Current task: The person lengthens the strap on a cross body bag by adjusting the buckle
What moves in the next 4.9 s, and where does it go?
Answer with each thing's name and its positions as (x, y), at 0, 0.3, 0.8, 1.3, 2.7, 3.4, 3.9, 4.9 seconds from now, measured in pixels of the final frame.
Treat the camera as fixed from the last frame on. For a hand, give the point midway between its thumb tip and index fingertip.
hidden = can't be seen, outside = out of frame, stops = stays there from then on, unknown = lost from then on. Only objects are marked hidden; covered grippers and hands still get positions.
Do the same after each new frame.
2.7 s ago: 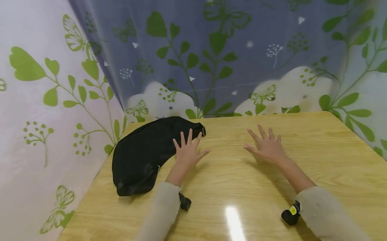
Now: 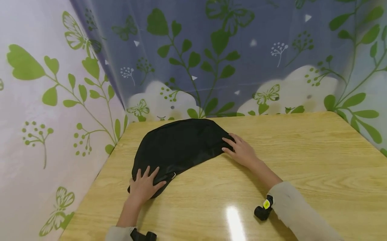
black crossbody bag: (180, 146) (188, 144) (198, 141) (205, 140) (226, 139) (233, 139) stops
left hand: (164, 173) (170, 167) (178, 161) (183, 158) (200, 153) (205, 152) (206, 156) (271, 164)
right hand: (222, 143) (229, 143) (238, 143) (243, 145) (264, 148) (271, 151) (278, 156) (285, 155)

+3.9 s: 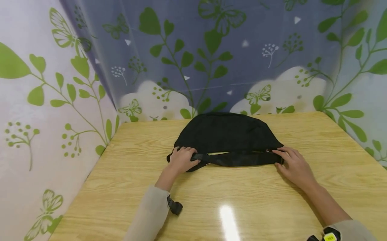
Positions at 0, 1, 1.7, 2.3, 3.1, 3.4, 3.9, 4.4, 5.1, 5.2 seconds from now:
left hand: (198, 156) (262, 163) (269, 157) (265, 153) (261, 150) (261, 151) (261, 152) (265, 151) stops
right hand: (269, 155) (275, 154) (280, 153) (274, 155) stops

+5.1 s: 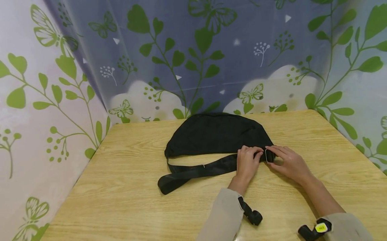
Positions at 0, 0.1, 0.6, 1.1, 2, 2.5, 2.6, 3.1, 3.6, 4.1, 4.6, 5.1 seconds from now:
left hand: (259, 150) (259, 149) (256, 150) (254, 149) (254, 150) (259, 150) (258, 149) (257, 150) (256, 149) (260, 152) (265, 153) (267, 152)

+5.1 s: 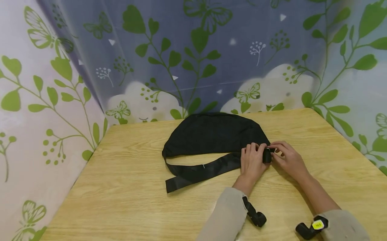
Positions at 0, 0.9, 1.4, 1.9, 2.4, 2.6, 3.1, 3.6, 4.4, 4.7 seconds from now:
left hand: (264, 151) (258, 154) (256, 154) (259, 155) (257, 155) (257, 154) (256, 153) (255, 153) (251, 152) (250, 151)
right hand: (267, 149) (270, 148) (263, 151) (262, 151) (263, 151) (265, 150) (269, 149) (270, 149) (254, 155) (254, 154)

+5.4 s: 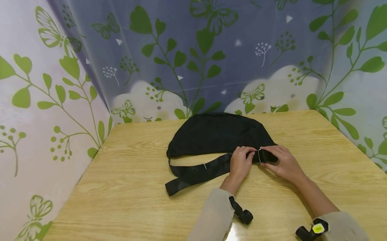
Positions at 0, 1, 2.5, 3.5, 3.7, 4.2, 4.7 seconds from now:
left hand: (252, 150) (250, 149) (249, 149) (251, 150) (256, 153) stops

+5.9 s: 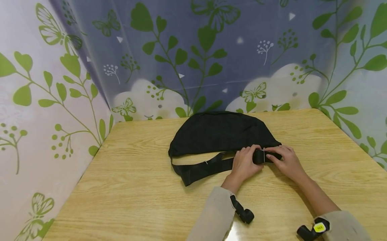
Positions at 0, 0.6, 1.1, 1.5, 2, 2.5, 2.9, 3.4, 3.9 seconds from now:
left hand: (258, 154) (256, 152) (259, 155) (258, 154) (255, 151) (253, 150) stops

